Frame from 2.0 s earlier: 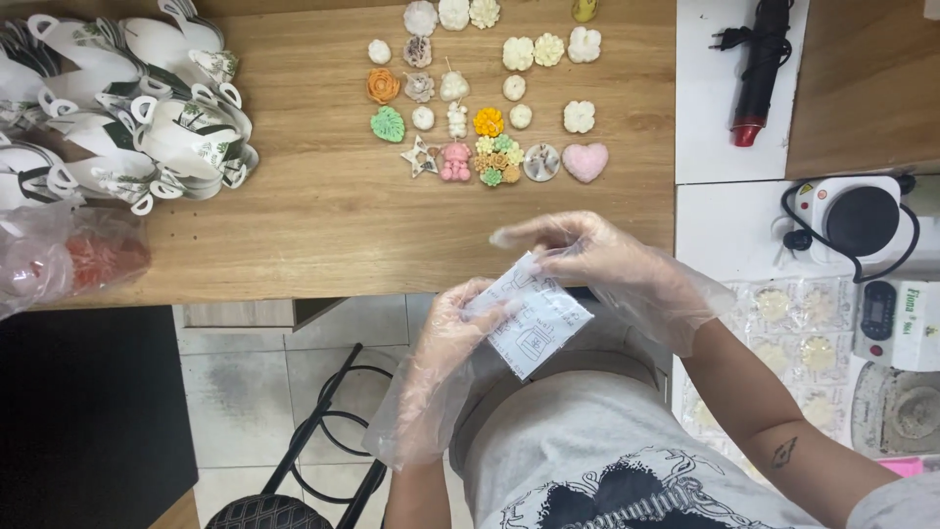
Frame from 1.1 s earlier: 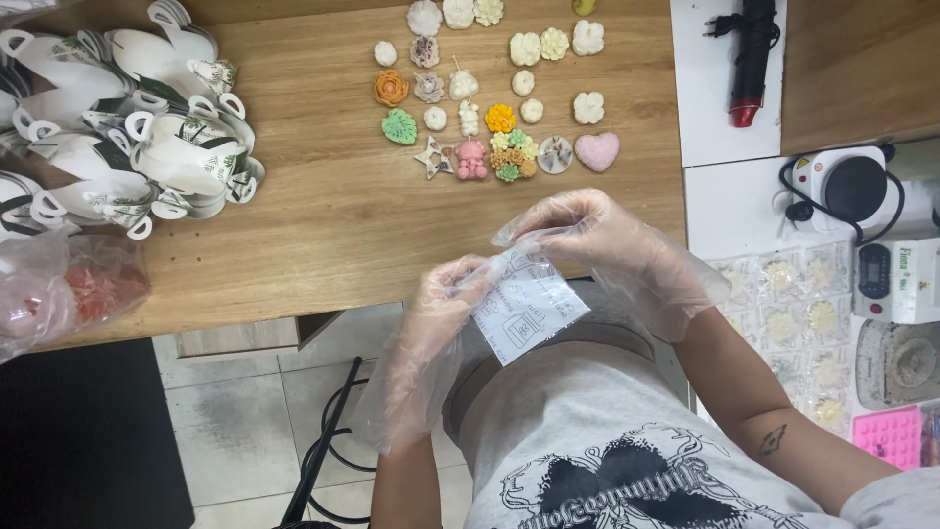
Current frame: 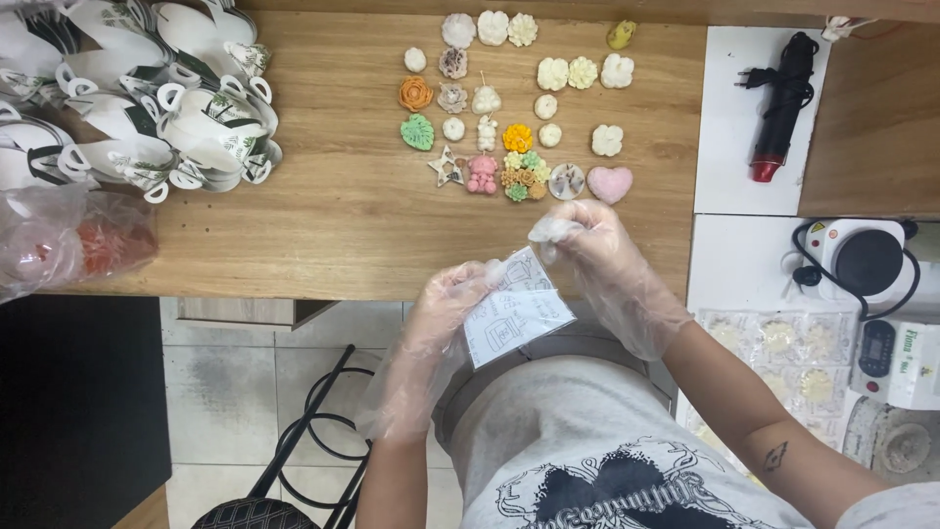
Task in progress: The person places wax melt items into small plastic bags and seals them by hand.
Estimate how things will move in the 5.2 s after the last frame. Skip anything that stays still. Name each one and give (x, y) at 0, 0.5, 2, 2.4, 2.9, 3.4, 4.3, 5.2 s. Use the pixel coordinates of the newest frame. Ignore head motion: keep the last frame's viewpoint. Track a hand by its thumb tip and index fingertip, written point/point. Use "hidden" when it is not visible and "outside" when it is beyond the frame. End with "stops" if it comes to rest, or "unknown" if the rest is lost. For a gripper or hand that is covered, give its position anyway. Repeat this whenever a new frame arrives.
small printed plastic bag: (514, 309) (539, 329) (508, 334) (492, 323) (506, 300) (493, 272) (470, 236) (442, 209)
left hand: (496, 275)/(504, 279) (516, 289)/(527, 288) (500, 304)/(511, 310) (487, 312)/(504, 323) (472, 294)/(486, 289) (474, 278)/(492, 290) (438, 250)/(440, 239) (413, 231)/(418, 215)
right hand: (544, 235)/(544, 239) (540, 282)/(515, 253) (549, 307)/(526, 282) (552, 290)/(537, 271) (547, 308)/(534, 304) (532, 299)/(522, 288) (514, 234)/(501, 249) (501, 219)/(493, 177)

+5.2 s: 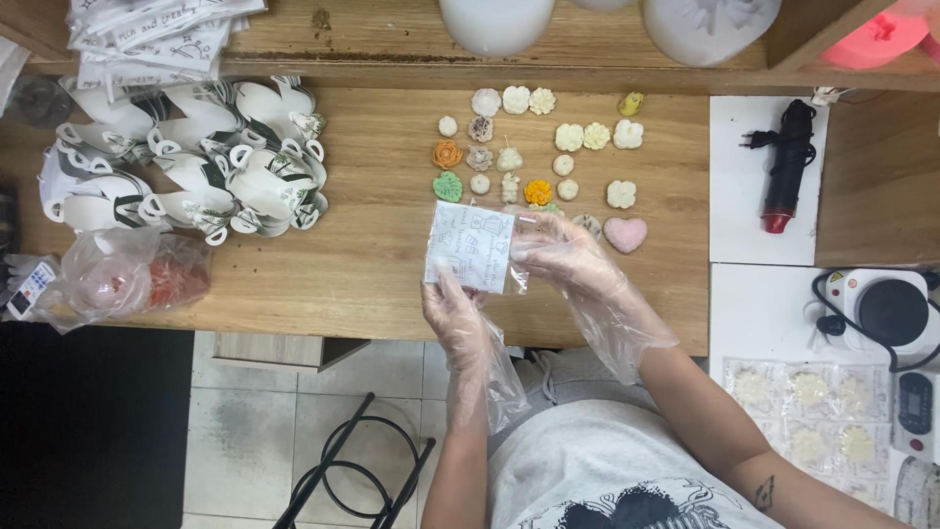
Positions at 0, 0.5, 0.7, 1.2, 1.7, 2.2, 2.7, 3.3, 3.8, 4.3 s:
small printed plastic bag: (470, 247) (477, 249) (491, 249) (514, 271) (517, 265) (531, 261) (513, 286) (517, 280) (501, 278) (493, 282)
left hand: (442, 268)/(446, 255) (449, 266)/(457, 253) (466, 267)/(467, 253) (539, 278)/(477, 246) (514, 275)/(478, 242) (492, 281)/(445, 260) (488, 247)/(508, 240) (484, 254)/(501, 238) (472, 253)/(494, 249) (461, 254)/(486, 245)
right hand: (525, 252)/(516, 218) (524, 258)/(517, 223) (525, 254)/(515, 225) (526, 266)/(529, 259) (539, 257)/(549, 248) (538, 262)/(549, 251) (529, 289)/(530, 276) (542, 278)/(547, 259) (632, 154)/(624, 130) (616, 146)/(601, 108)

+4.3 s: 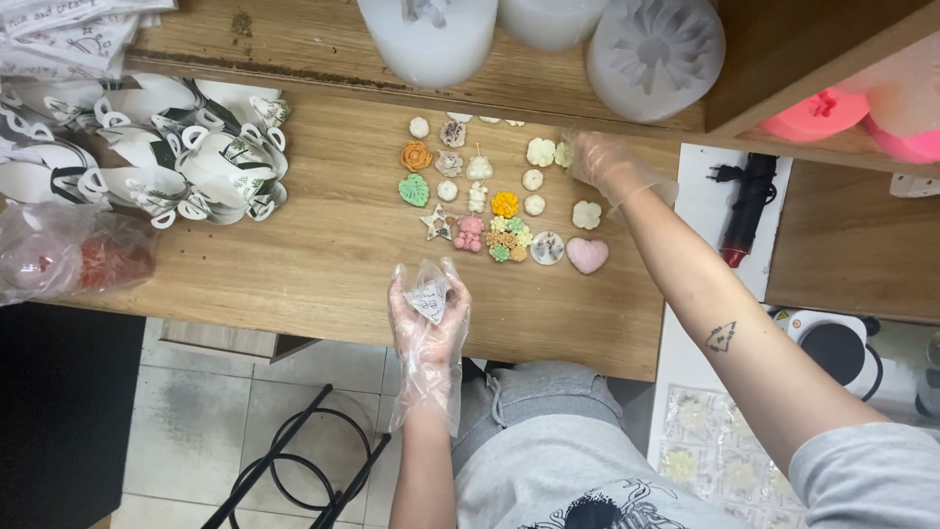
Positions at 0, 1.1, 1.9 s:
small printed plastic bag: (427, 298) (415, 280) (400, 277)
pale yellow flower wax melt: (566, 153) (447, 316) (423, 282)
left hand: (396, 268)/(426, 260) (367, 261)/(390, 239) (362, 274)/(373, 232)
right hand: (573, 171)/(564, 130) (452, 342)/(446, 302) (437, 327)/(442, 306)

